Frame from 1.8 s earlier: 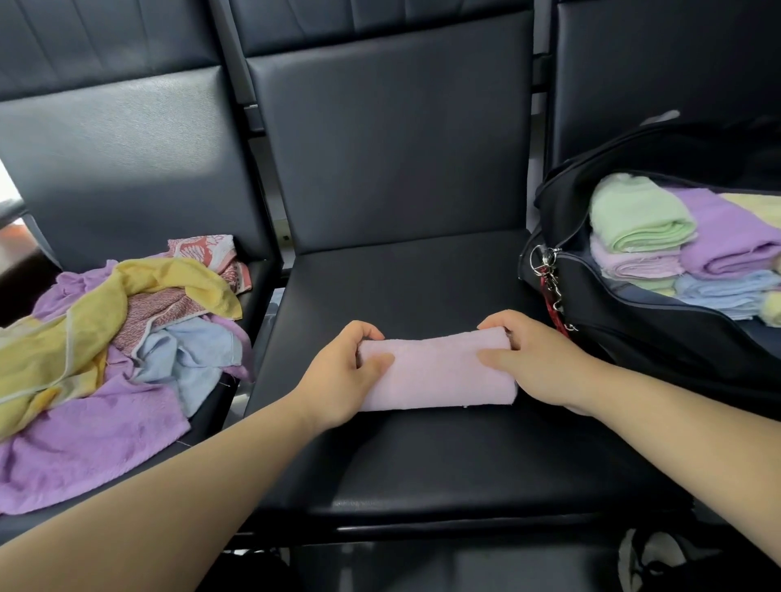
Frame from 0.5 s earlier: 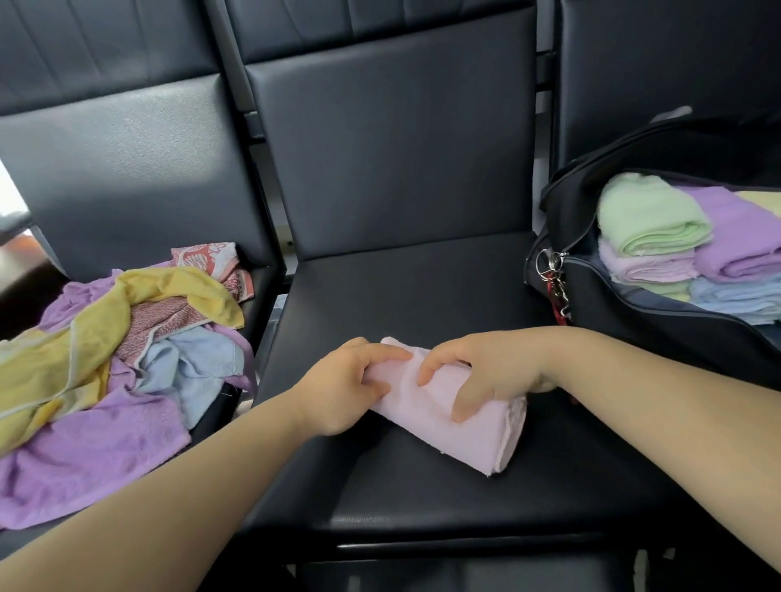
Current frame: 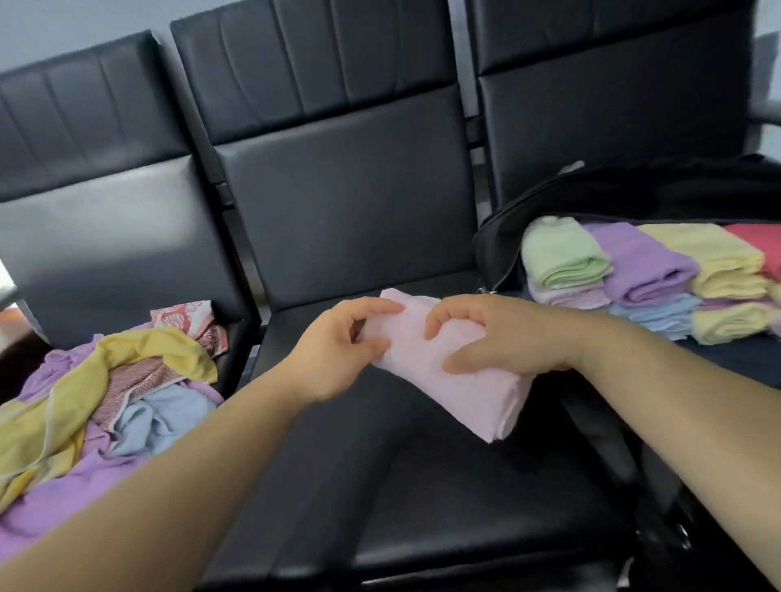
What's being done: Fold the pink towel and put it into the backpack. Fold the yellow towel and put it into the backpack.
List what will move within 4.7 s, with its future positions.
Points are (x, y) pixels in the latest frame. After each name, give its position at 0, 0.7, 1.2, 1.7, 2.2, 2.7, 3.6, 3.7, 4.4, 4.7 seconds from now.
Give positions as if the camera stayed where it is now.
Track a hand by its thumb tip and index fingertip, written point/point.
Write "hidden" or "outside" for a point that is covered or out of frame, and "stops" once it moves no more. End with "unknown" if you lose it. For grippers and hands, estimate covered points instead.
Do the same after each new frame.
pink towel: (447, 364) (652, 210) (623, 243) (629, 237) (605, 231) stops
yellow towel: (73, 397) (73, 397) (73, 397) (73, 397) (73, 397) (73, 397) (22, 382) (1, 379) (228, 393) (323, 421)
left hand: (386, 342)/(402, 308) (555, 201)/(574, 188) (542, 156)/(568, 132) (548, 210)/(568, 181) (353, 310)/(350, 272) (103, 431)/(93, 398) (15, 414)/(18, 404) outside (250, 328)/(252, 314) (318, 375)/(324, 349)
right hand: (444, 366)/(425, 341) (647, 218)/(650, 170) (613, 234)/(612, 218) (621, 221)/(626, 198) (436, 302)/(431, 268) (221, 401)/(220, 366) (162, 351)/(151, 340) (143, 343)/(135, 331) (366, 324)/(350, 314) (420, 371)/(407, 344)

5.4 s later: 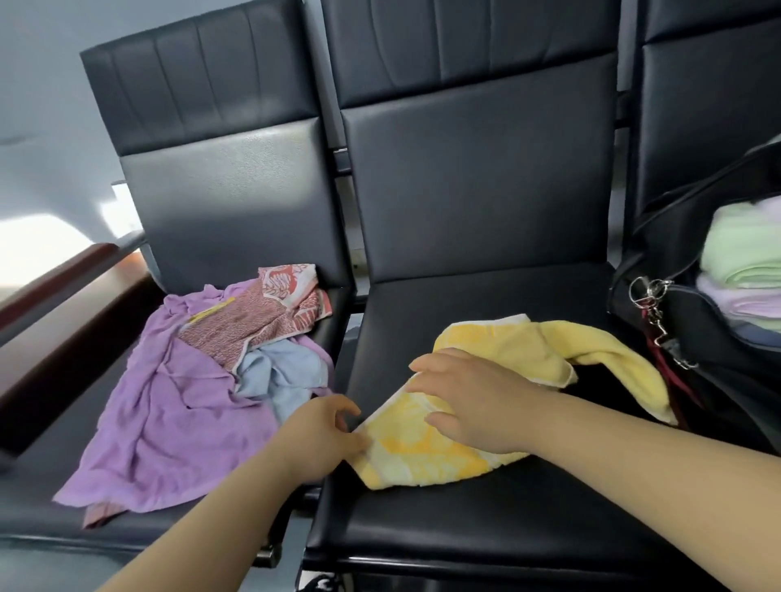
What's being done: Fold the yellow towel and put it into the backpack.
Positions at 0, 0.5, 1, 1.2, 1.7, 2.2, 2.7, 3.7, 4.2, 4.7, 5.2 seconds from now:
yellow towel: (500, 366) (533, 378) (543, 418) (543, 418) (551, 387) (566, 374) (562, 379) (519, 374) (522, 367) (521, 371) (520, 358)
left hand: (366, 435)/(359, 417) (371, 399)/(373, 400) (420, 351)/(429, 347) (431, 348)/(437, 342) (493, 351)/(490, 337) (550, 304)/(552, 301) (542, 316)/(549, 316) (492, 333)/(501, 327) (476, 343)/(487, 345) (503, 366)/(506, 352) (503, 373)/(520, 362)
right hand: (425, 410)/(400, 378) (443, 426)/(423, 394) (450, 366)/(444, 345) (459, 355)/(454, 334) (523, 298)/(507, 290) (588, 291)/(588, 282) (581, 330)/(575, 316) (595, 317)/(584, 313) (568, 298)/(559, 300) (578, 300)/(568, 305) (583, 302)/(572, 311)

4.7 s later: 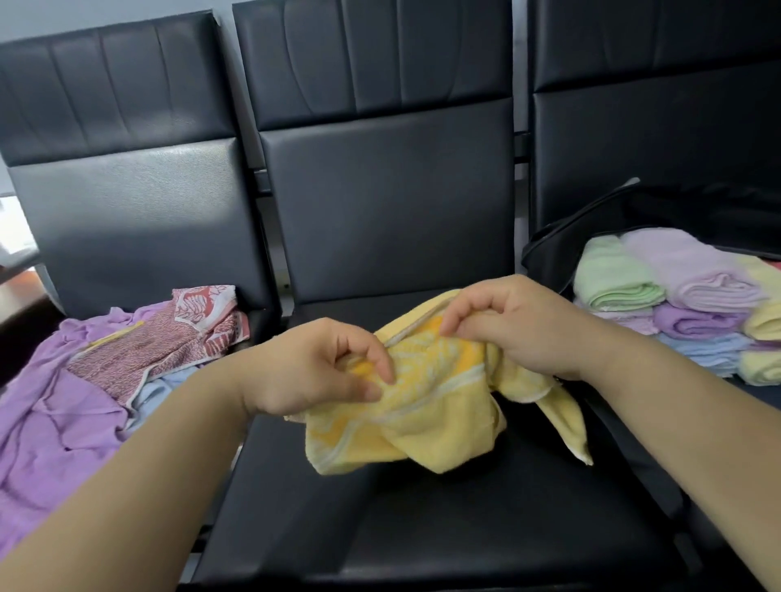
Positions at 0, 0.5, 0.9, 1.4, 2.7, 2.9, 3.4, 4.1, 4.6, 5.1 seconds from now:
yellow towel: (427, 391) (427, 378) (400, 370) (383, 285) (382, 318) (365, 259) (336, 116) (400, 427) (396, 442) (397, 490)
left hand: (381, 392)/(387, 377) (380, 400)/(396, 388) (363, 325)/(374, 337) (287, 139)/(299, 116) (275, 213)/(297, 195) (254, 135)/(280, 132) (202, 13)/(240, 8) (303, 442)/(331, 421) (329, 437)/(345, 428) (318, 469)/(333, 460)
right hand: (450, 327)/(436, 332) (457, 328)/(442, 337) (439, 381)/(425, 380) (408, 121)/(411, 82) (441, 219)/(406, 201) (411, 128)/(379, 129) (415, 4)/(365, 11) (474, 413)/(445, 396) (451, 427)/(434, 414) (449, 452)/(436, 442)

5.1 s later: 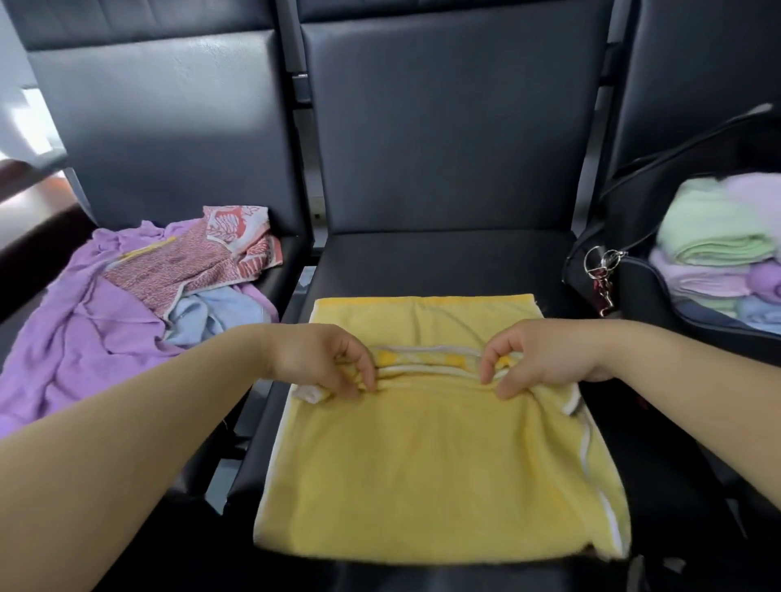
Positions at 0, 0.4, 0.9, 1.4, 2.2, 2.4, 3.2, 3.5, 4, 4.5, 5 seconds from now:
yellow towel: (437, 427) (440, 448) (440, 433) (438, 430) (436, 427) (436, 426) (437, 423) (427, 417) (391, 109) (418, 376) (423, 359)
left hand: (356, 398)/(372, 391) (355, 373)/(366, 366) (356, 306)/(370, 303) (346, 313)/(348, 313) (328, 308)/(333, 310) (324, 305)/(328, 305) (313, 310)/(311, 312) (294, 289)/(297, 291) (173, 37)/(184, 20) (271, 374)/(288, 373) (313, 334)/(322, 325)
right hand: (495, 397)/(482, 385) (496, 369)/(476, 342) (489, 300)/(477, 290) (511, 314)/(493, 309) (509, 311)/(510, 299) (511, 315)/(509, 300) (522, 312)/(508, 303) (521, 282)/(513, 268) (611, 5)/outside (551, 356)/(535, 346) (537, 323)/(519, 309)

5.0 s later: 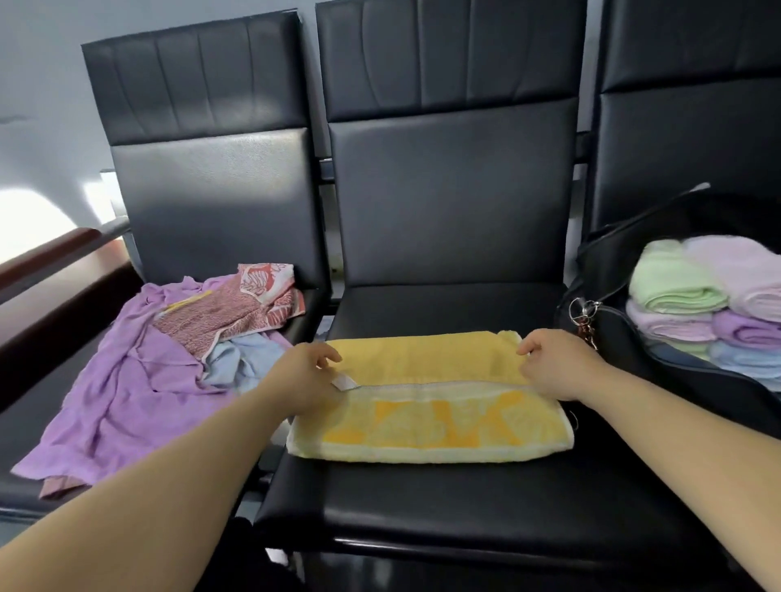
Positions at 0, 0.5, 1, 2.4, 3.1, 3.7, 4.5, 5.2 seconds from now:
yellow towel: (430, 398) (436, 400) (427, 403) (426, 391) (434, 388) (463, 380) (467, 436) (454, 411)
left hand: (332, 375)/(340, 367) (394, 390)/(379, 356) (367, 393)/(367, 378) (312, 335)/(326, 328) (440, 404)/(432, 384) (445, 483)/(463, 449) (401, 396)/(415, 389) (396, 352)/(403, 349)
right hand: (531, 365)/(515, 353) (505, 361)/(515, 340) (494, 397)/(484, 371) (527, 338)/(519, 326) (502, 370)/(488, 363) (499, 453)/(486, 426) (514, 415)/(506, 400) (486, 355)/(487, 345)

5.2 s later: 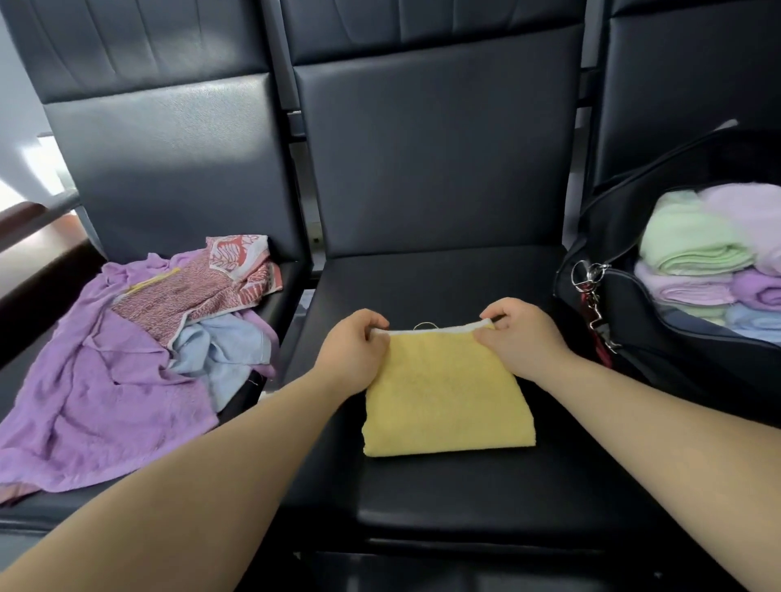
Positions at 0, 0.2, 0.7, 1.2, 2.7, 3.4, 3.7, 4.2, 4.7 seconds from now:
yellow towel: (445, 391) (444, 391) (440, 385) (439, 384) (451, 412) (644, 305) outside outside outside
left hand: (380, 329)/(387, 325) (380, 333)/(372, 326) (422, 408)/(429, 376) (413, 450)/(424, 380) (405, 379)/(415, 353) (574, 239)/(611, 201) (686, 177)/(713, 143) (746, 161)/(761, 166) (752, 118)/outside
right hand: (480, 328)/(480, 317) (475, 325)/(483, 319) (472, 415)/(455, 378) (473, 409)/(452, 368) (452, 397)/(446, 393) (658, 311)/(654, 275) outside outside outside

